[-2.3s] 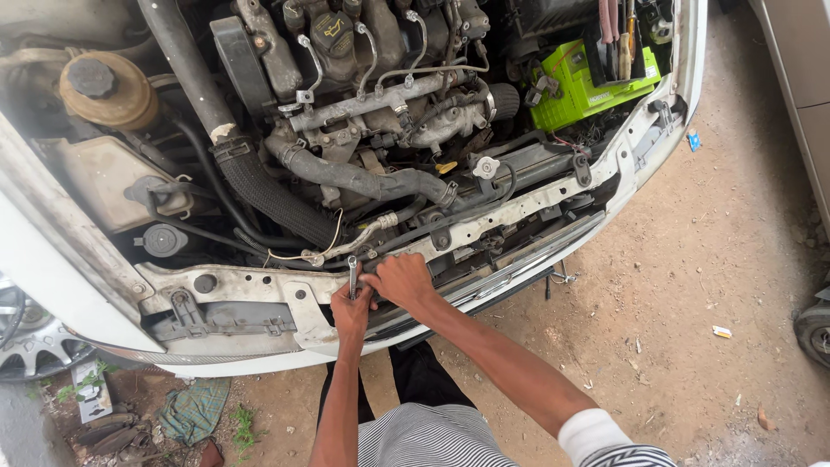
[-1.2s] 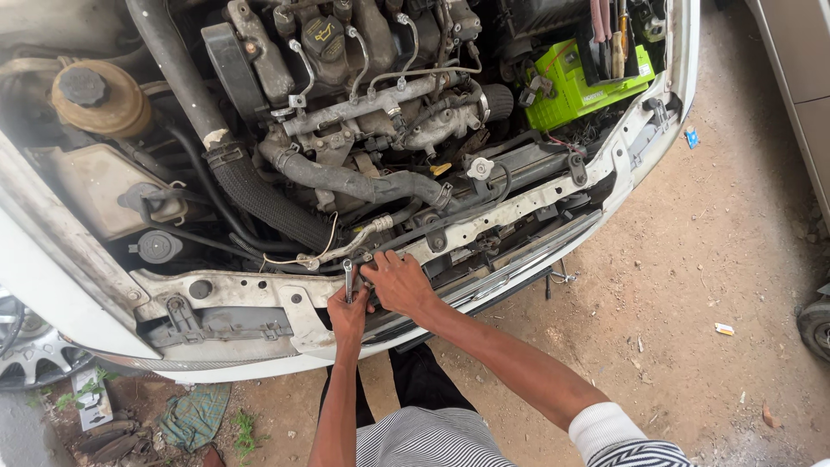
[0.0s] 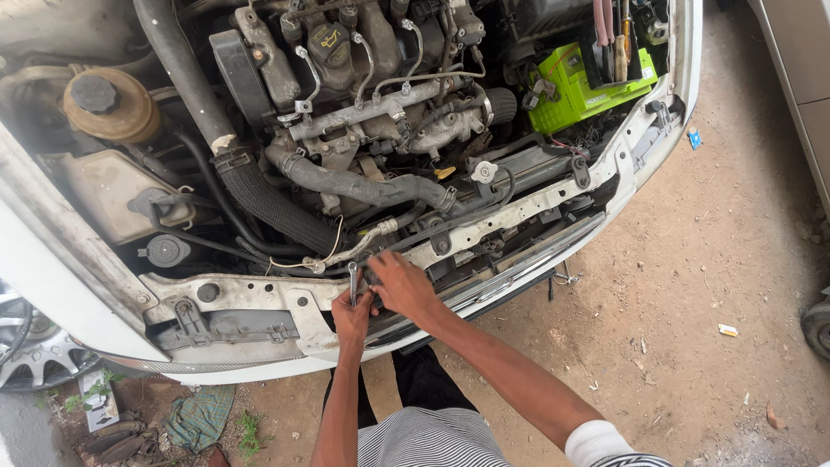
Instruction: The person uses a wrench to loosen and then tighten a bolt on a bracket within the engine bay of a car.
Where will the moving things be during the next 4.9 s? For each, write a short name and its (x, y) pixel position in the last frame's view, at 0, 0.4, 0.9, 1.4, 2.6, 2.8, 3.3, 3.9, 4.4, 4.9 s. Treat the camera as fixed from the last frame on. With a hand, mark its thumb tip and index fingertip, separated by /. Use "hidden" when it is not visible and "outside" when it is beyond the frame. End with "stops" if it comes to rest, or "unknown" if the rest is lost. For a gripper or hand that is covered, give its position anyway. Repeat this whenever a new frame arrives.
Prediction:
left hand: (372, 290)/(364, 273) (371, 289)/(364, 272) (371, 293)/(364, 272) (370, 292)/(365, 271) (370, 287)/(364, 271) (369, 287)/(364, 273) (364, 284)/(357, 271) (366, 286)/(358, 277) (365, 287)/(358, 278) (367, 287)/(360, 304)
right hand: (376, 286)/(377, 264) (376, 284)/(379, 276) (376, 284)/(375, 270) (381, 282)/(376, 271) (387, 280)/(387, 269) (390, 275)/(390, 264) (396, 272)/(387, 261) (387, 272)/(384, 266) (383, 265)/(389, 271) (379, 264)/(390, 266)

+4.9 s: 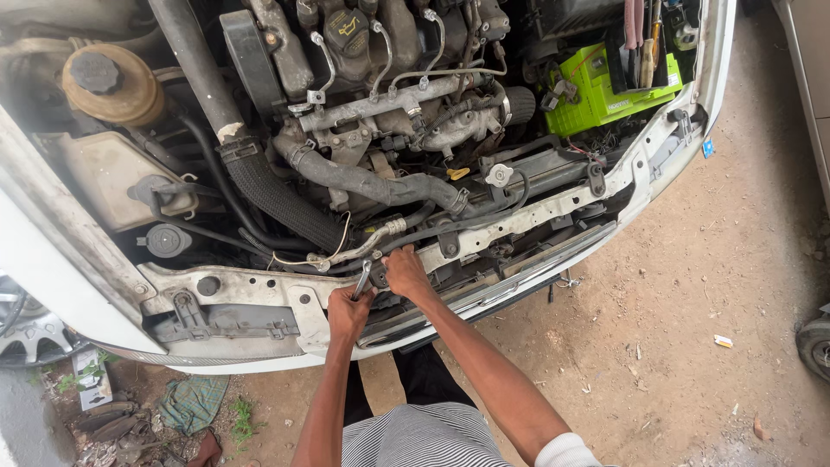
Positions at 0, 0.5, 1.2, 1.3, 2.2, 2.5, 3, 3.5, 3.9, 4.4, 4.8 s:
silver ring wrench: (359, 284) (359, 287) (376, 266) (373, 261) (367, 230) (366, 235) (368, 234) (367, 236) (363, 245) (353, 254) (349, 253)
left hand: (372, 288)/(364, 305) (372, 292)/(363, 308) (383, 275)/(378, 252) (384, 269)/(376, 255) (380, 236)/(367, 211) (381, 240)/(364, 212) (383, 249)/(369, 212) (371, 258)/(363, 219) (373, 278)/(370, 226) (368, 284)/(372, 230) (366, 286)/(378, 236)
right hand: (384, 263)/(395, 266) (405, 270)/(403, 268) (411, 296)/(396, 298) (408, 293)/(400, 304) (372, 284)/(392, 266) (371, 287)/(394, 271) (369, 284)/(392, 274) (372, 286)/(390, 263) (374, 288)/(390, 267) (401, 279)/(402, 274) (403, 291)/(399, 287)

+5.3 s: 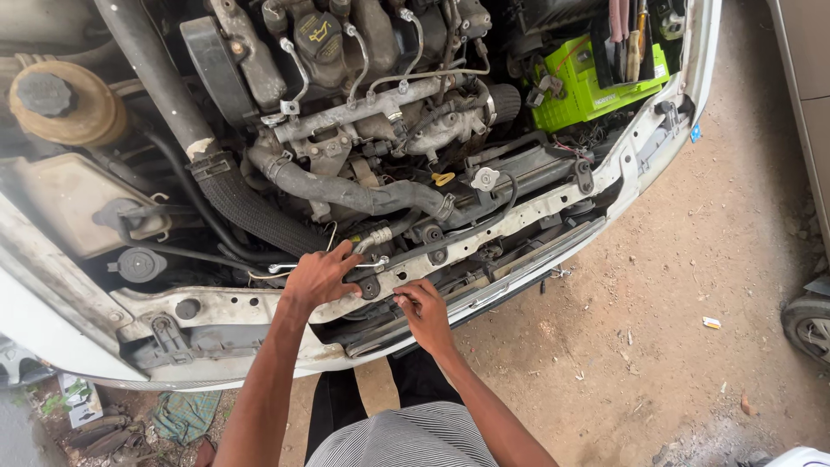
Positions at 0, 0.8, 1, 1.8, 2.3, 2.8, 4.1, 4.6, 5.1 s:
right hand: (402, 298)/(396, 294) (379, 296)/(375, 289) (377, 295)/(373, 289) (367, 292)/(375, 292) (372, 300)/(370, 286) (367, 297)/(379, 289) (366, 295)/(385, 283) (365, 299)/(372, 286) (367, 301)/(371, 283)

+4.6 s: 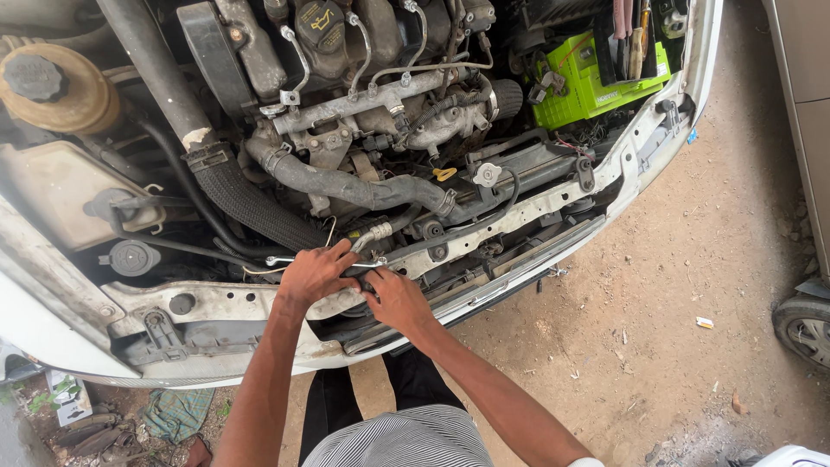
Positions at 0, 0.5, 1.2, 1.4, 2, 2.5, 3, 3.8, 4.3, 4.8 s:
left hand: (357, 288)/(349, 257) (357, 288)/(349, 256) (356, 288)/(347, 256) (355, 289)/(347, 256) (355, 287)/(348, 255) (355, 286)/(348, 253) (354, 284)/(349, 254) (357, 288)/(348, 255) (356, 289)/(348, 255) (364, 294)/(356, 277)
right hand: (365, 295)/(372, 283) (367, 298)/(370, 280) (372, 297)/(364, 284) (367, 288)/(372, 280) (372, 290)/(368, 283) (362, 290)/(374, 283) (360, 293)/(370, 280) (381, 305)/(385, 294) (400, 308)/(394, 297) (397, 309)/(395, 298)

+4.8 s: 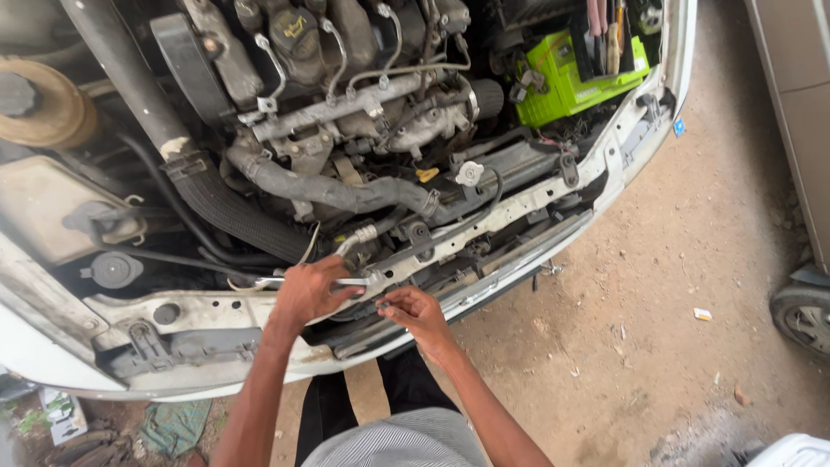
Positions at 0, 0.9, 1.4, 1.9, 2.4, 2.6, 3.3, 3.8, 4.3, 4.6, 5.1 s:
silver ring wrench: (332, 282) (369, 313) (371, 318) (357, 329) (356, 299) (365, 315) stops
small metal bolt: (381, 304) hidden hidden (389, 337) (387, 292) (386, 291) (376, 286) (378, 287) (372, 290) hidden hidden
left hand: (356, 296)/(348, 279) (378, 322)/(373, 315) (376, 328)/(368, 324) (379, 341)/(378, 331) (360, 305)/(351, 279) (372, 318)/(353, 290) (374, 332)/(379, 326) stops
right hand: (388, 310)/(386, 299) (395, 311)/(382, 299) (392, 320)/(383, 315) (397, 342)/(390, 334) (387, 299)/(386, 290) (385, 299)/(384, 290) (376, 295)/(374, 287) stops

